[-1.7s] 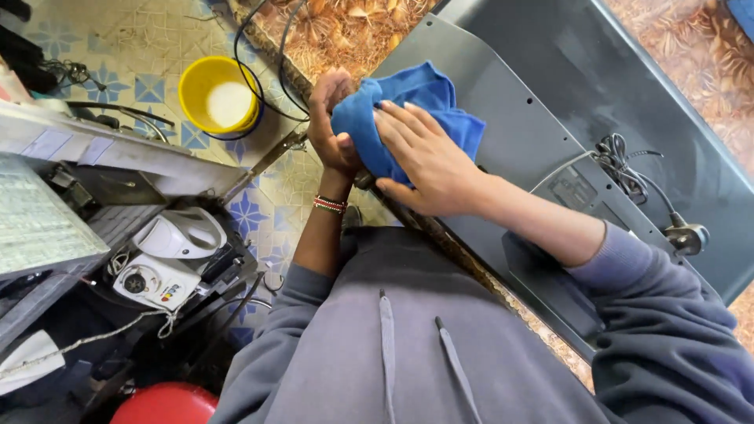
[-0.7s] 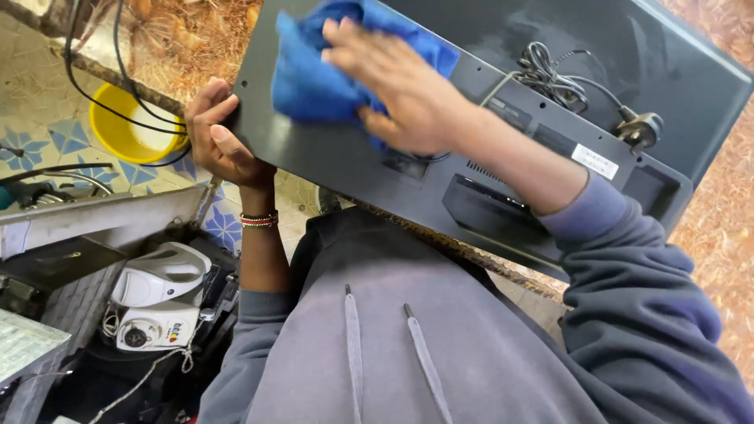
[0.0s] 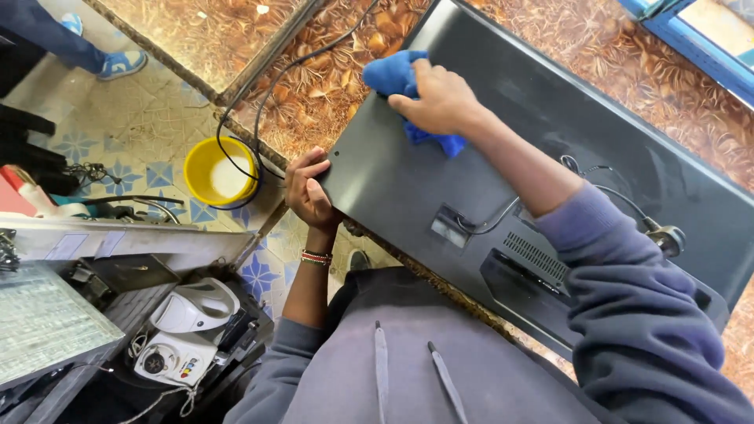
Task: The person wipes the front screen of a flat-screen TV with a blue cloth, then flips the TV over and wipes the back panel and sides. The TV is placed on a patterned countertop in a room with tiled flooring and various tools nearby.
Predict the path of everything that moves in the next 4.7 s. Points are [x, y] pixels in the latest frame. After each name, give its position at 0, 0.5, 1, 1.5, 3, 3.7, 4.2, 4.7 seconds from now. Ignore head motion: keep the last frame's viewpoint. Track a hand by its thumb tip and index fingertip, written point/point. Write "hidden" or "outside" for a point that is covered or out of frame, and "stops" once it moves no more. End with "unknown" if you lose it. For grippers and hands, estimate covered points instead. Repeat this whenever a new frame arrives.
blue cloth: [406, 88] [455, 60] [536, 58] [503, 67] [673, 164] [728, 167] stops
black flat-screen TV: [536, 194] [542, 200] [544, 196] [543, 185] [544, 198] [563, 200] stops
right hand: [394, 99]/[416, 74] [464, 41]/[467, 55] [559, 39]/outside [453, 93]/[464, 46] [674, 142]/[682, 120] outside stops

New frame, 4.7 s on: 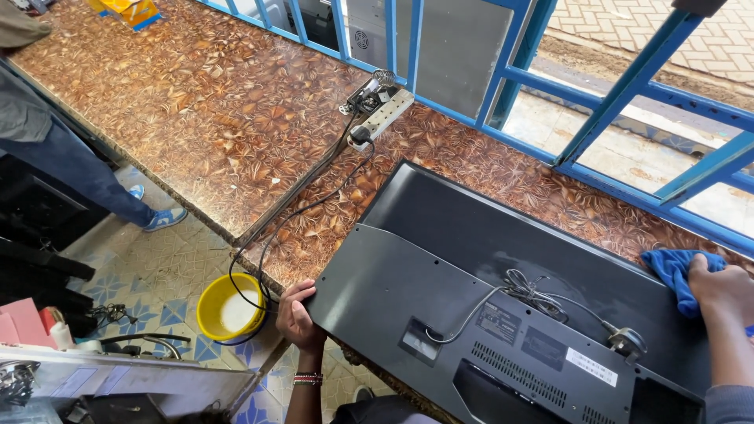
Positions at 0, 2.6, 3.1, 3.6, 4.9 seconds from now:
blue cloth: [680, 274] hidden [634, 260] [505, 225] hidden
black flat-screen TV: [509, 309] [489, 300] [489, 298] stops
left hand: [294, 303]/[313, 291] [289, 298]/[312, 289] [289, 297]/[309, 287] [294, 295]/[314, 287] [315, 294]/[321, 290]

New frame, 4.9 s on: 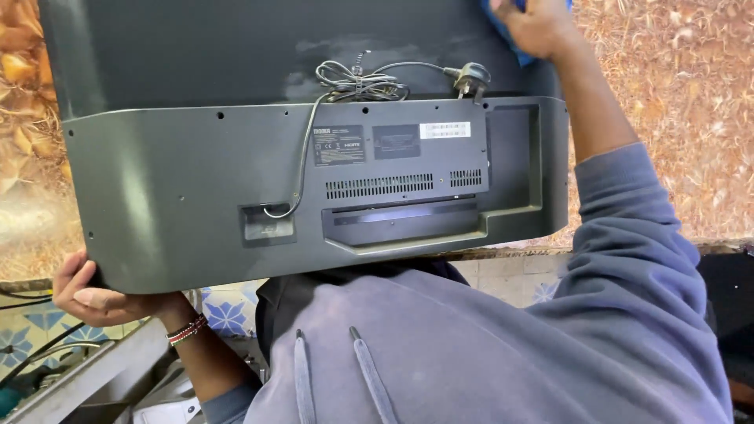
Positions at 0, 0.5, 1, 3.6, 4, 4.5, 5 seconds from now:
blue cloth: hidden [364, 32] [237, 45] [526, 53] [484, 58] [477, 35] outside
black flat-screen TV: [318, 124] [312, 120] [322, 127] [329, 120] [327, 120] [332, 119] [334, 119]
left hand: [76, 295]/[93, 272] [70, 296]/[87, 270] [60, 307]/[80, 278] [82, 293]/[99, 268] [92, 282]/[106, 257] [83, 291]/[99, 264] [79, 294]/[95, 268]

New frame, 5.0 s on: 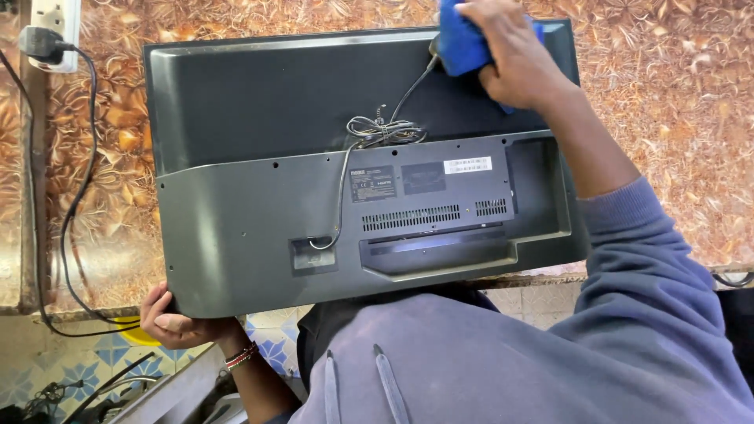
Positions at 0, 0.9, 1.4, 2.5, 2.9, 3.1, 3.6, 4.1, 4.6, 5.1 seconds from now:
blue cloth: [477, 41] [459, 61] [465, 58] [594, 61] [690, 56] [560, 66] [566, 50] [552, 74] [477, 100] [535, 92]
black flat-screen TV: [363, 165] [368, 165] [370, 171] [370, 170] [366, 169] [360, 171] [357, 177] [371, 172] [371, 177] [382, 181]
left hand: [156, 320]/[168, 299] [155, 324]/[167, 301] [155, 327]/[166, 305] [156, 325]/[168, 302] [166, 316]/[178, 292] [167, 312]/[175, 288] [175, 290]/[177, 284] [161, 333]/[171, 306] [160, 338]/[169, 310] [167, 347]/[178, 318]
right hand: [486, 68]/[464, 8] [453, 83]/[441, 47] [453, 81]/[443, 59] [605, 37]/[628, 28] [658, 47]/[703, 24] [511, 96]/[542, 41] [534, 56]/[525, 31] [520, 108]/[514, 77] [457, 104]/[451, 92] [517, 106]/[514, 74]

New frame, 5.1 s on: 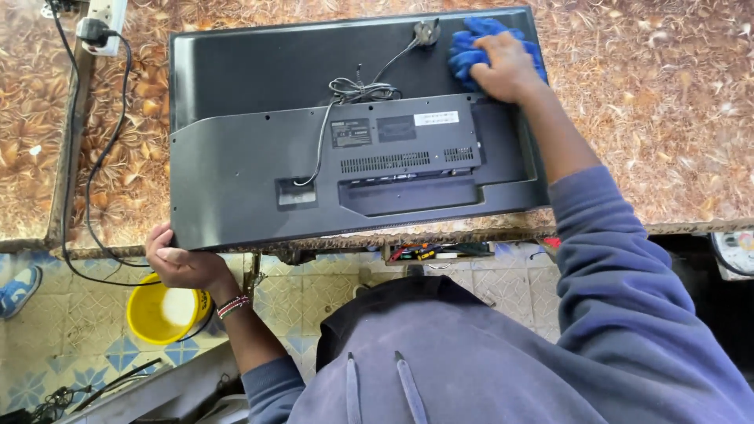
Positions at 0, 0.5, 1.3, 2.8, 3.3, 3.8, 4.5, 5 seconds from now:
blue cloth: [489, 54] [558, 98] hidden [524, 162] [514, 153] [516, 154] [512, 172] [517, 159]
right hand: [472, 65]/[472, 43] [562, 82]/[564, 105] unknown

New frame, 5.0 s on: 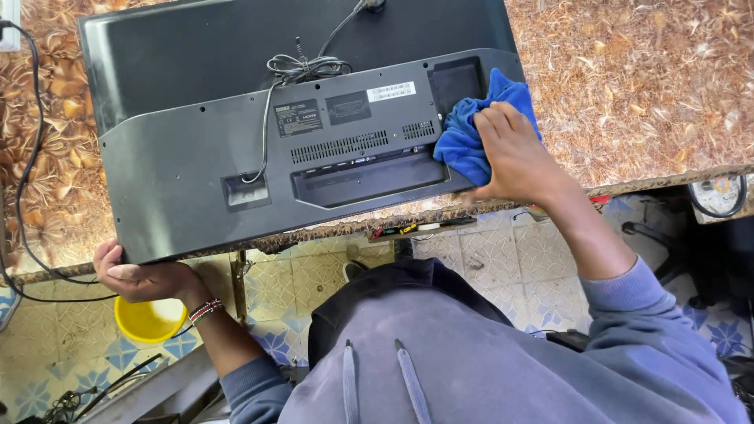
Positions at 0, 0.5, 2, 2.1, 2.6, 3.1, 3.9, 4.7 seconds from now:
blue cloth: [483, 127] [475, 141] [392, 184] [419, 178] [313, 203] [316, 164] [269, 191] [269, 205]
black flat-screen TV: [306, 112] [305, 110] [305, 135] [306, 135] [307, 132] [304, 115] [289, 121] [295, 120]
right hand: [462, 211]/[474, 118] [450, 200]/[444, 142] [395, 223]/[394, 180] [415, 211]/[424, 178] [297, 240]/[325, 199] [312, 179]/[299, 154] [291, 234]/[240, 196] [282, 249]/[247, 212]

